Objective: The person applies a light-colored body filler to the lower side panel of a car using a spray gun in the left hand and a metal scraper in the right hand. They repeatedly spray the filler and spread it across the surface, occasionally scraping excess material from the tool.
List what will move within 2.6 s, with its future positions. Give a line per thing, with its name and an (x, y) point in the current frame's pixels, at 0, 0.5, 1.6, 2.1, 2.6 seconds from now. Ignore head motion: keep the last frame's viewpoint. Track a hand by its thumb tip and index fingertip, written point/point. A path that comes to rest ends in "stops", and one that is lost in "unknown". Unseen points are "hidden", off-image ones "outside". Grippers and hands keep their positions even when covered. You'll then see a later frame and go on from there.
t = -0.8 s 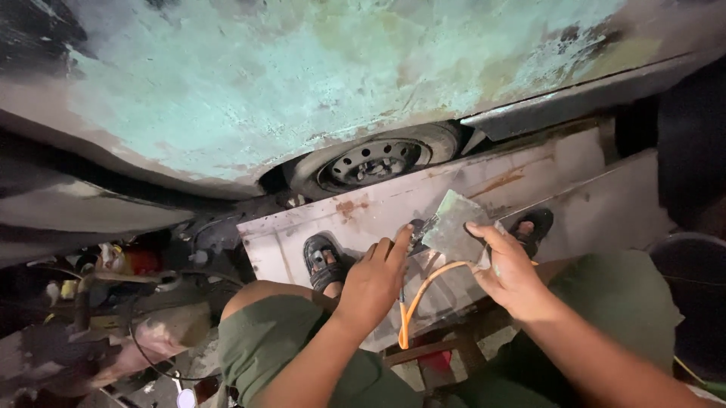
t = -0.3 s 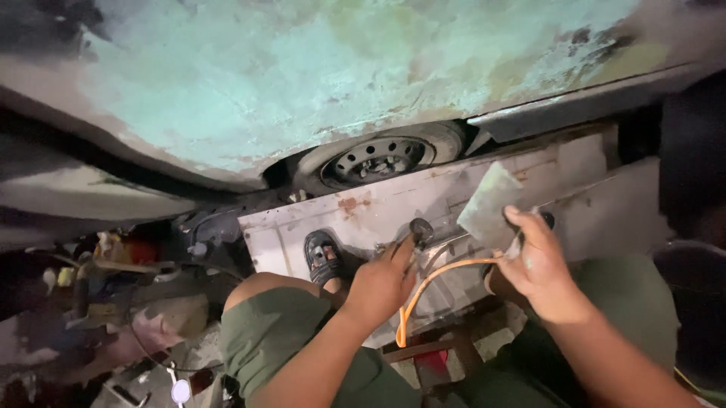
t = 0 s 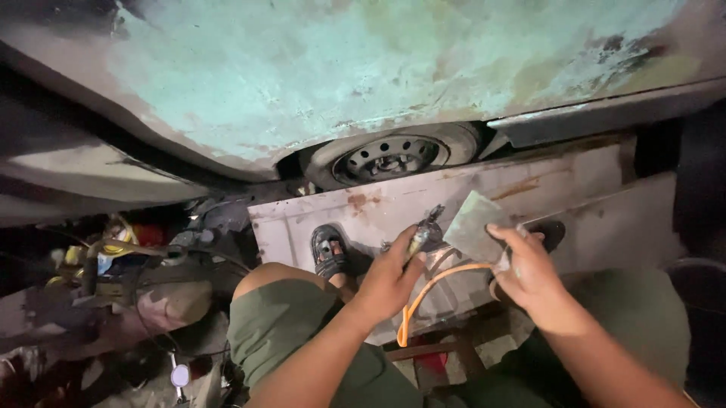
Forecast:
flat metal scraper blade: (476, 228) (460, 227) (467, 221) (482, 198) (487, 213)
narrow putty knife with handle: (424, 231) (430, 249) (439, 261) (468, 288) (440, 240)
left hand: (423, 261)/(416, 231) (440, 275)/(419, 239) (452, 291)/(429, 248) (468, 310)/(459, 269) (445, 267)/(440, 241)
right hand: (496, 229)/(499, 230) (475, 256)/(477, 225) (478, 217)/(469, 217) (498, 192)/(485, 198) (499, 247)/(499, 207)

